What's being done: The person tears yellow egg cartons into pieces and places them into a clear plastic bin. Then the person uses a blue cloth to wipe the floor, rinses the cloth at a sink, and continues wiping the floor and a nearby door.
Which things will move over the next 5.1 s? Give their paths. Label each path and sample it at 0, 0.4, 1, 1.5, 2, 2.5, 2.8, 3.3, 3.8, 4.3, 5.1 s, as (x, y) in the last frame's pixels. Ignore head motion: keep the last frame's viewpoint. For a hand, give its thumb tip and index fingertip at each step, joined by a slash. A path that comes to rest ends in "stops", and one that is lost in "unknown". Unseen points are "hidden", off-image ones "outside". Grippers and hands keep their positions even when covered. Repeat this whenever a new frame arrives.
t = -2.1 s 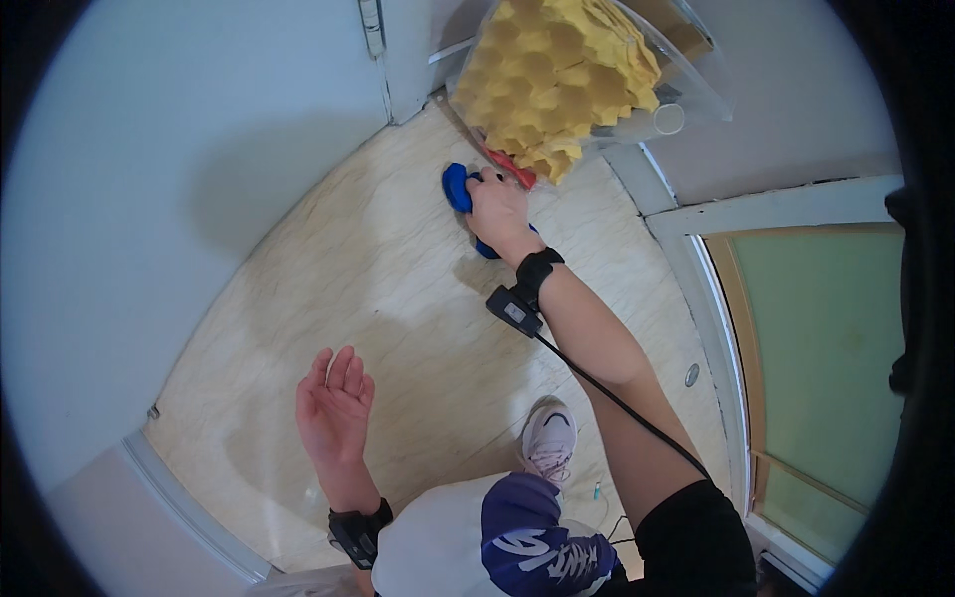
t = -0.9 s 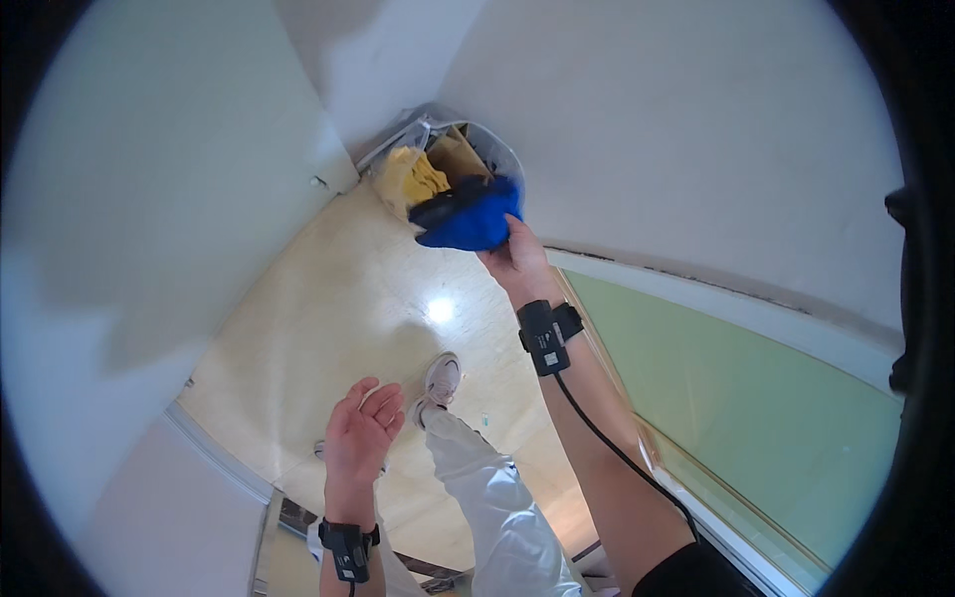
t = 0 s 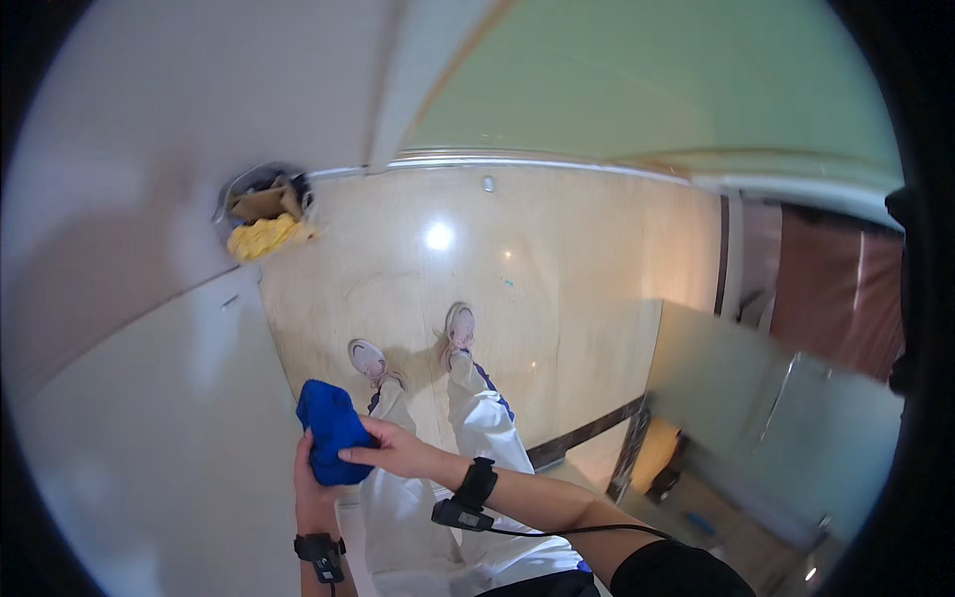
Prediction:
blue cloth: (333, 433) (446, 417) (404, 396) (361, 400) (330, 434) (319, 429) (407, 461) (615, 469) (708, 395) (760, 384) (727, 483)
small teal and white wrapper: (509, 282) (509, 282) (509, 282) (488, 287) (291, 269) hidden hidden hidden hidden hidden hidden
left hand: (301, 431)/(327, 416) (435, 425)/(427, 410) (389, 386)/(394, 378) (360, 386)/(372, 383) (305, 438)/(319, 427) (298, 431)/(313, 415) (385, 460)/(391, 440) (627, 471)/(607, 451) (730, 386)/(707, 373) (776, 372)/(762, 375) (737, 481)/(726, 479)
right hand: (347, 452)/(331, 429) (463, 434)/(450, 425) (522, 302)/(518, 301) (489, 293)/(490, 294) (318, 275)/(317, 271) (377, 390)/(369, 383) (441, 449)/(416, 431) (634, 482)/(618, 469) (672, 470)/(666, 464) (701, 499)/(698, 494) (703, 527)/(702, 524)

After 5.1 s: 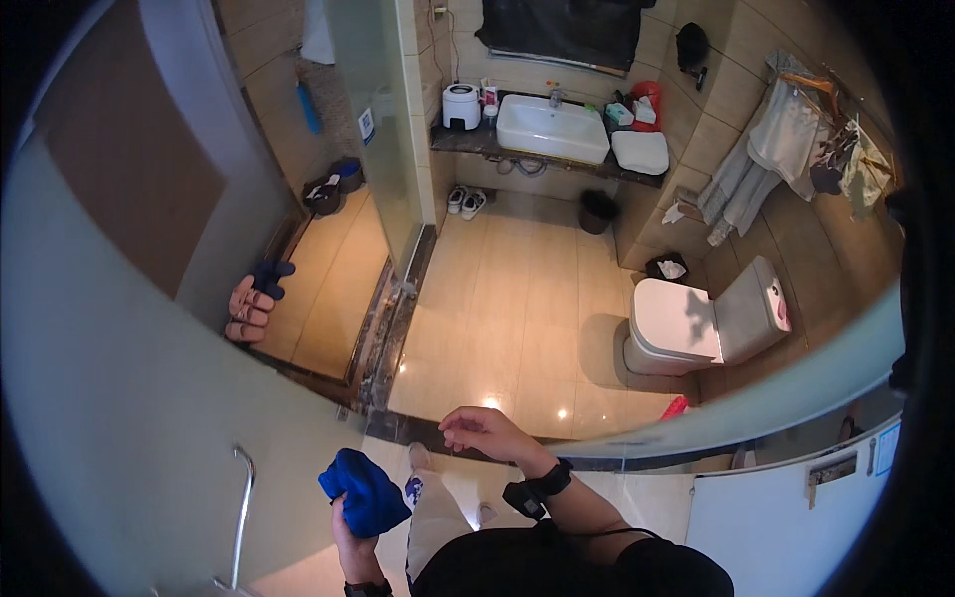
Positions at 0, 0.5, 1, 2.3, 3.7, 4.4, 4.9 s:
blue cloth: (364, 491) (379, 277) (470, 192) (550, 136) (557, 137) (555, 141) (558, 130)
left hand: (341, 494)/(351, 474) (368, 268)/(381, 269) (462, 184)/(464, 189) (552, 130)/(550, 140) (538, 133)/(535, 140) (548, 136)/(551, 140) (549, 129)/(553, 136)
right hand: (451, 434)/(444, 429) (531, 289)/(527, 289) (589, 218)/(588, 222) (569, 108)/(566, 109) (562, 137)/(562, 136) (560, 138)/(561, 142) (556, 127)/(554, 124)

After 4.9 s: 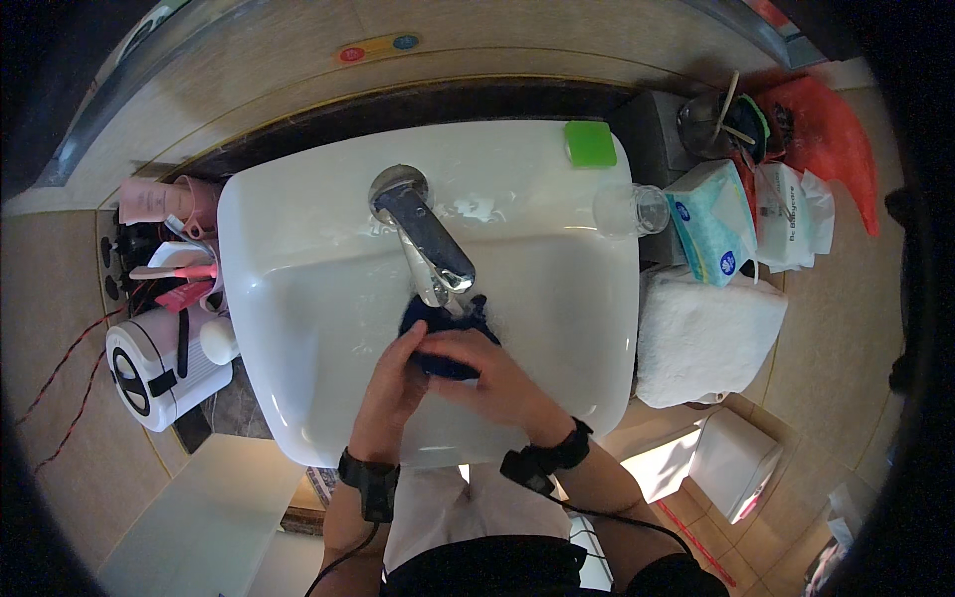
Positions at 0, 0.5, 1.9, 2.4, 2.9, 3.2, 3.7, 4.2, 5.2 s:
blue cloth: (448, 331) (394, 331) (437, 342) (462, 360) (440, 359) (435, 353) (450, 380) (422, 350) (450, 344)
left hand: (414, 329)/(437, 324) (369, 332)/(375, 327) (445, 382)/(452, 363) (439, 389)/(448, 363) (415, 336)/(450, 322) (429, 347)/(431, 317) (429, 387)/(443, 346) (353, 340)/(396, 328) (443, 343)/(442, 309)
right hand: (441, 375)/(427, 339) (497, 371)/(491, 352) (447, 346)/(447, 319) (485, 380)/(486, 326) (449, 414)/(427, 385) (427, 393)/(424, 375) (499, 337)/(498, 308) (474, 328)/(468, 326) (413, 409)/(423, 391)

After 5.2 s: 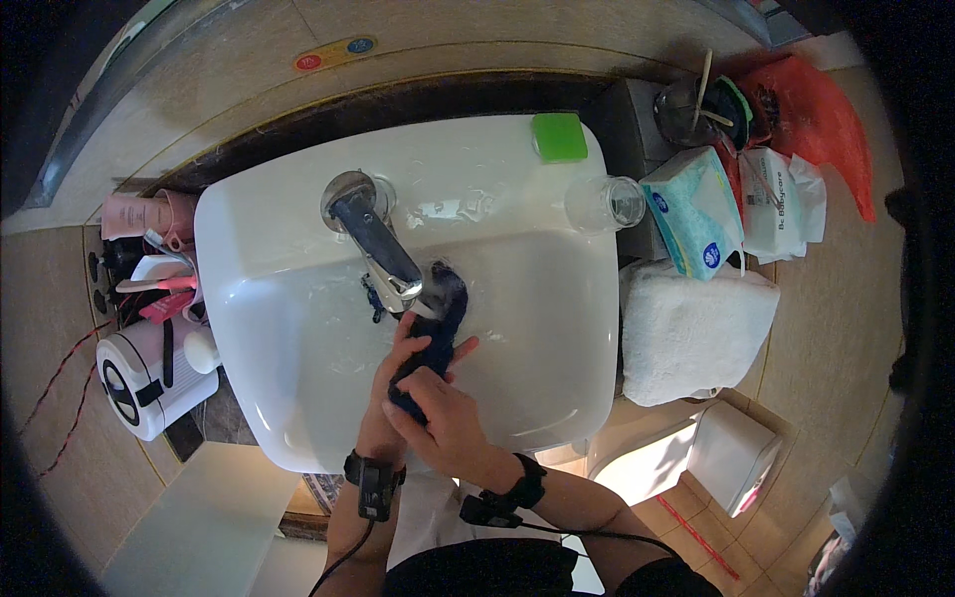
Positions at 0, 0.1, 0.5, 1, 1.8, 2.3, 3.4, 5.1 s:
blue cloth: (427, 346) (425, 350) (412, 356) (422, 377) (420, 369) (404, 354) (328, 398) (386, 399)
chrome faucet handle: (380, 245) (380, 245) (380, 245) (380, 245) (380, 245) (400, 246) (388, 249) (388, 249)
left hand: (420, 345)/(420, 311) (420, 345)/(420, 315) (402, 364)/(396, 334) (406, 385)/(405, 315) (415, 360)/(424, 324) (375, 364)/(374, 331) (282, 408)/(292, 377) (343, 391)/(344, 332)
right hand: (390, 412)/(400, 394) (385, 415)/(396, 395) (427, 339)/(435, 332) (434, 319)/(426, 320) (383, 413)/(404, 411) (452, 313)/(457, 294) (441, 361)/(443, 352) (414, 442)/(368, 424)

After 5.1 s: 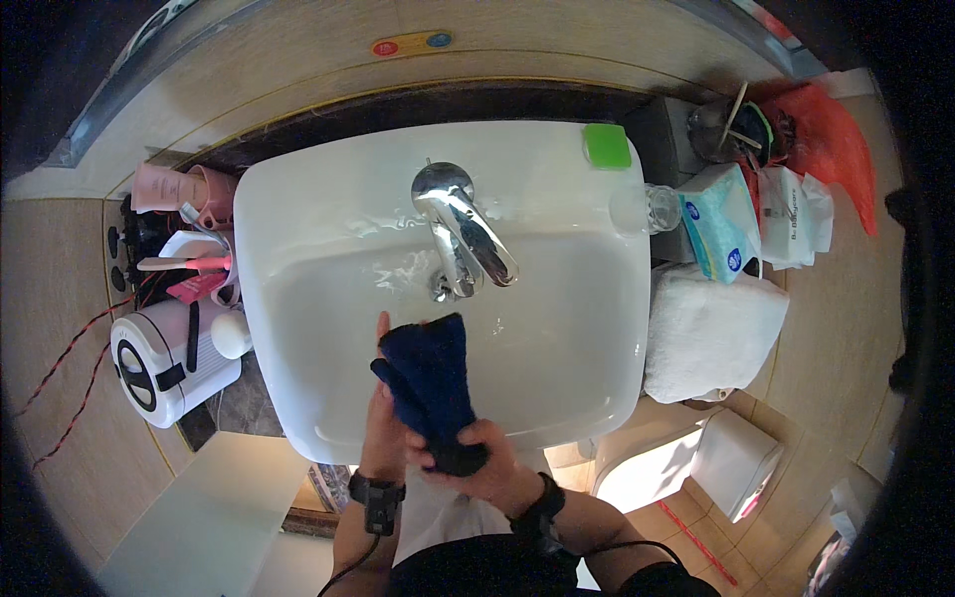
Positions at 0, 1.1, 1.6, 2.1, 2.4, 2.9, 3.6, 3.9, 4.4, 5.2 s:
blue cloth: (433, 388) (416, 371) (448, 523) (445, 557) (462, 562) (543, 557) (531, 484) (504, 373) (481, 303) (483, 323)
chrome faucet handle: (479, 236) (479, 236) (479, 236) (479, 236) (479, 236) (479, 236) (479, 236) (479, 236) (466, 220) (471, 239)
left hand: (392, 379)/(389, 320) (424, 333)/(399, 306) (327, 505)/(328, 383) (422, 577)/(395, 568) (449, 581)/(445, 586) outside/(456, 591) (483, 499)/(483, 495) (427, 321)/(443, 322) (470, 245)/(491, 245) (443, 283)/(444, 259)
right hand: (461, 430)/(410, 413) (414, 421)/(445, 381) (530, 546)/(447, 486) (521, 584)/(453, 512) outside/(485, 509) outside/(528, 507) (579, 521)/(526, 459) (539, 371)/(500, 367) (497, 286)/(471, 288) (495, 297)/(464, 312)

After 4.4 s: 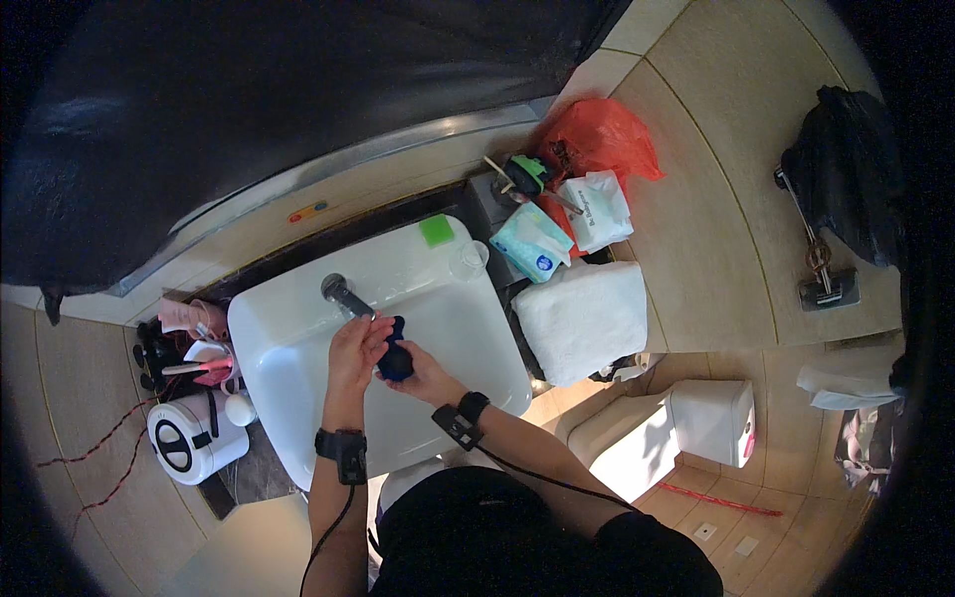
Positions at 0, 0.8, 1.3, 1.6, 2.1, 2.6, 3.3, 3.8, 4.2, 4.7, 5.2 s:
blue cloth: (394, 355) (402, 369) (385, 365) (393, 364) (403, 369) (399, 377) (361, 406) (370, 389) (382, 380) (362, 429) (377, 424)
left hand: (363, 316)/(376, 313) (368, 349)/(368, 336) (384, 349)/(378, 341) (394, 352)/(376, 341) (355, 313)/(347, 317) (343, 360)/(336, 345) (334, 388)/(341, 383) (369, 362)/(360, 364) (384, 359)/(376, 362) (307, 395)/(318, 329) (345, 384)/(357, 379)
right hand: (400, 341)/(385, 347) (404, 350)/(387, 365) (385, 384)/(392, 375) (392, 380)/(403, 365) (388, 358)/(392, 366) (404, 374)/(401, 387) (369, 390)/(350, 414) (363, 411)/(373, 413) (375, 407)/(392, 390) (378, 411)/(361, 453) (381, 398)/(360, 427)

